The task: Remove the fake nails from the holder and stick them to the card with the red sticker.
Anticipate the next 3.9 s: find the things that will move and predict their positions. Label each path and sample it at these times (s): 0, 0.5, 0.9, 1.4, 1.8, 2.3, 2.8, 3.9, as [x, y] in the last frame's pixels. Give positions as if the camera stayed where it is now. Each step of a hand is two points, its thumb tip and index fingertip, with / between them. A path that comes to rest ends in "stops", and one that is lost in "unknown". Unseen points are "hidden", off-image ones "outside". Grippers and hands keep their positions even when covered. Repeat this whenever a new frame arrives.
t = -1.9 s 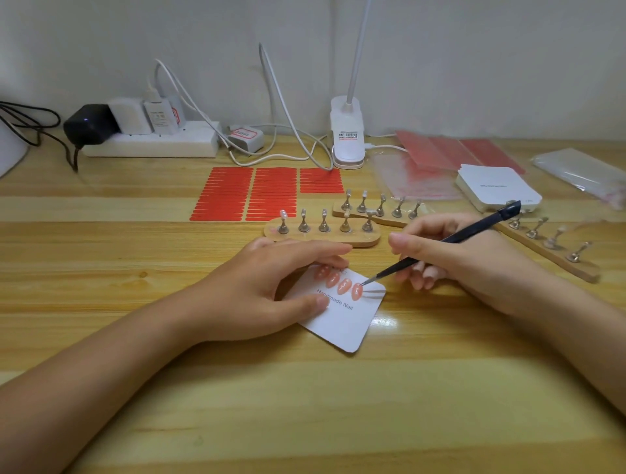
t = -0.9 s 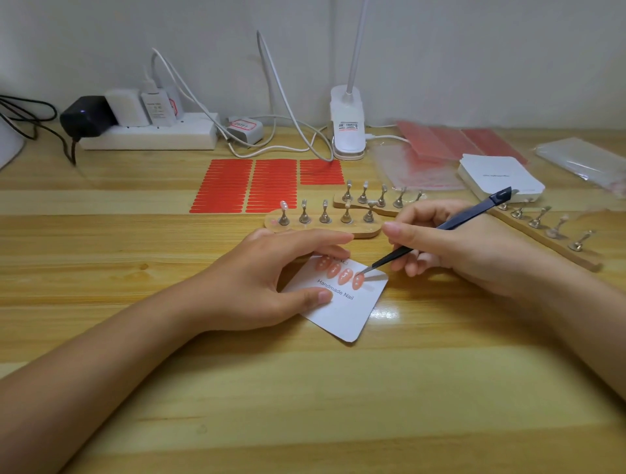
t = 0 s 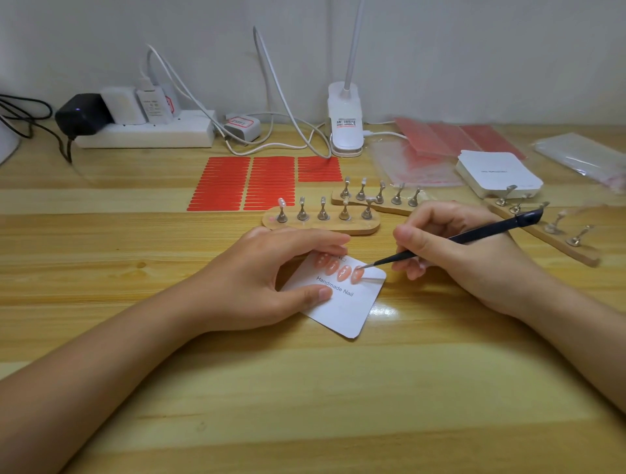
black tweezers: [454, 240] [454, 243] [456, 245] [477, 234] [442, 274] [421, 271] [409, 280] [454, 239]
pink fake nail with white decoration: [357, 276] [357, 276] [357, 277] [358, 277] [353, 268] [353, 268] stops
left hand: [334, 290]/[360, 235] [335, 290]/[360, 238] [334, 289]/[359, 238] [334, 292]/[359, 242] [361, 302]/[349, 256] [363, 300]/[347, 260] [362, 300]/[347, 262] [357, 297]/[346, 253]
right hand: [394, 231]/[400, 247] [393, 234]/[397, 248] [394, 237]/[397, 250] [426, 201]/[403, 221] [367, 245]/[371, 251] [351, 276]/[360, 257] [347, 271]/[353, 267] [404, 220]/[393, 243]

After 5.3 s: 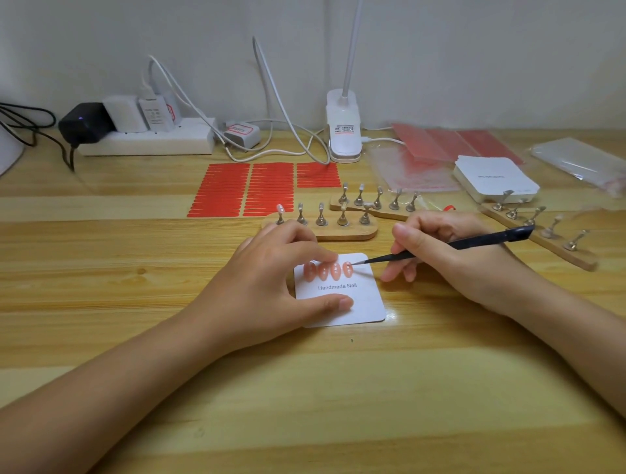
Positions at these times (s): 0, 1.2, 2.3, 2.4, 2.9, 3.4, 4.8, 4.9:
black tweezers: [448, 246] [446, 244] [411, 267] [401, 275] [393, 282] [393, 275] [413, 267] [409, 273]
right hand: [393, 231]/[393, 254] [394, 228]/[392, 253] [346, 273]/[360, 256] [344, 279]/[355, 262] [350, 268]/[352, 263] [352, 262]/[349, 259] [357, 261]/[368, 247] [360, 262]/[365, 255]

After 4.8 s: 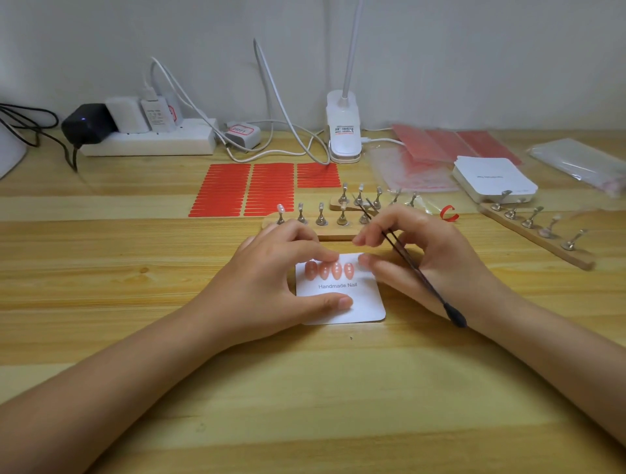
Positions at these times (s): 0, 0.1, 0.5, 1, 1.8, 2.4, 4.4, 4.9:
black tweezers: [412, 266] [408, 272] [397, 276] [403, 269] [418, 266] [457, 232] [366, 224] [361, 235]
left hand: [354, 299]/[347, 258] [353, 299]/[346, 258] [354, 300]/[347, 257] [354, 300]/[347, 257] [357, 306]/[343, 257] [292, 219]/[275, 202] [286, 218]/[283, 218] [286, 219]/[284, 219]
right hand: [356, 260]/[367, 246] [360, 261]/[364, 254] [348, 266]/[354, 262] [350, 266]/[359, 258] [360, 255]/[365, 252] [443, 172]/[372, 196] [305, 218]/[299, 204] [301, 226]/[297, 217]

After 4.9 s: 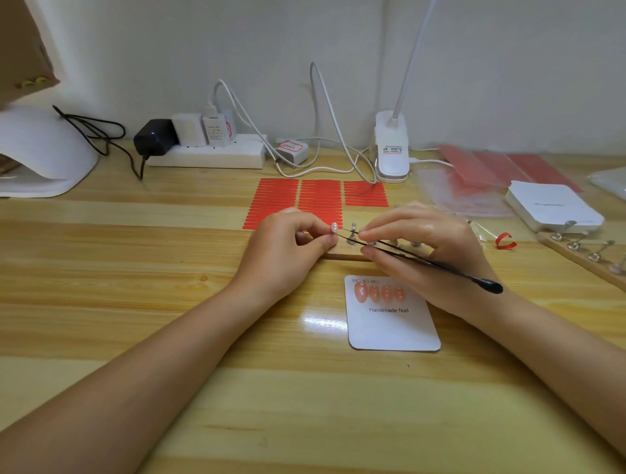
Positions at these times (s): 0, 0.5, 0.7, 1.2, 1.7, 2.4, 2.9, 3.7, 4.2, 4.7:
black tweezers: [421, 260] [421, 246] [422, 239] [424, 231] [423, 225] [417, 237] [414, 240] [405, 247] [428, 227] [448, 226]
small pink fake nail: [335, 227] [335, 227] [335, 227] [334, 226] [334, 224] [334, 226] [336, 223] [337, 220] [357, 189] [361, 199]
right hand: [359, 247]/[355, 238] [351, 239]/[341, 233] [362, 234]/[355, 221] [361, 227]/[360, 219] [362, 216]/[359, 214] [359, 225]/[350, 217] [357, 225]/[350, 219] [353, 226]/[345, 220] [383, 200]/[375, 192] [388, 207]/[383, 199]

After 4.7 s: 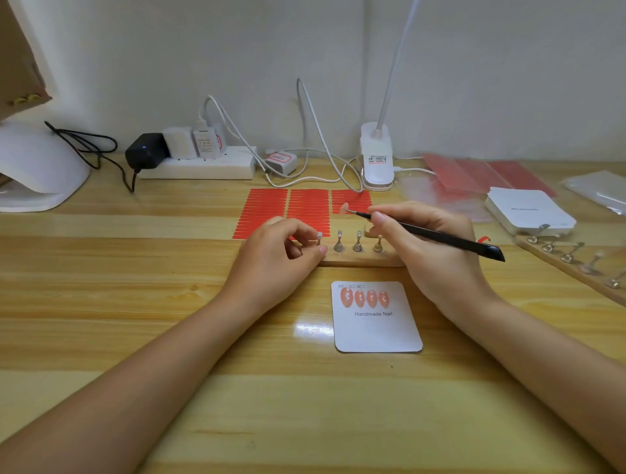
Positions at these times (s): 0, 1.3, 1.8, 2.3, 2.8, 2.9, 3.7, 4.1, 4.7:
black tweezers: [425, 233] [511, 323] [509, 330] [507, 336] [576, 283] [569, 282] [454, 298] [469, 290] [453, 296]
small pink fake nail: [344, 208] [400, 288] [399, 295] [398, 301] [398, 301] [398, 301] [397, 299] [405, 288] [396, 299]
left hand: [324, 246]/[323, 239] [383, 315]/[384, 288] [383, 315]/[384, 293] [384, 316]/[383, 292] [383, 314]/[383, 292] [383, 313]/[383, 292] [382, 313]/[383, 292] [378, 313]/[383, 290] [383, 317]/[382, 291]
right hand: [370, 215]/[364, 208] [435, 297]/[421, 295] unknown

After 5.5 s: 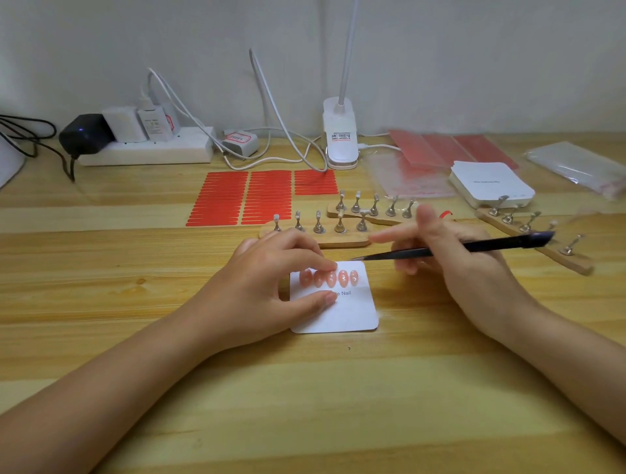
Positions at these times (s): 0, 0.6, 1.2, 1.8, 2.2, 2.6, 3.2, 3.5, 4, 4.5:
black tweezers: [452, 249] [449, 252] [452, 251] [449, 251] [450, 247] [449, 250] [449, 250] [451, 249] [461, 236] [423, 134]
left hand: [336, 297]/[344, 273] [334, 297]/[344, 271] [335, 298]/[344, 272] [336, 297]/[346, 272] [336, 297]/[344, 270] [335, 296]/[343, 270] [335, 298]/[343, 272] [336, 296]/[344, 272] [338, 276]/[338, 253] [264, 196]/[275, 182]
right hand: [419, 198]/[365, 238] [406, 214]/[389, 257] [411, 212]/[397, 257] [404, 211]/[397, 258] [407, 209]/[395, 254] [403, 212]/[397, 262] [403, 213]/[397, 263] [403, 210]/[391, 259] [447, 183]/[394, 217] [349, 142]/[353, 136]

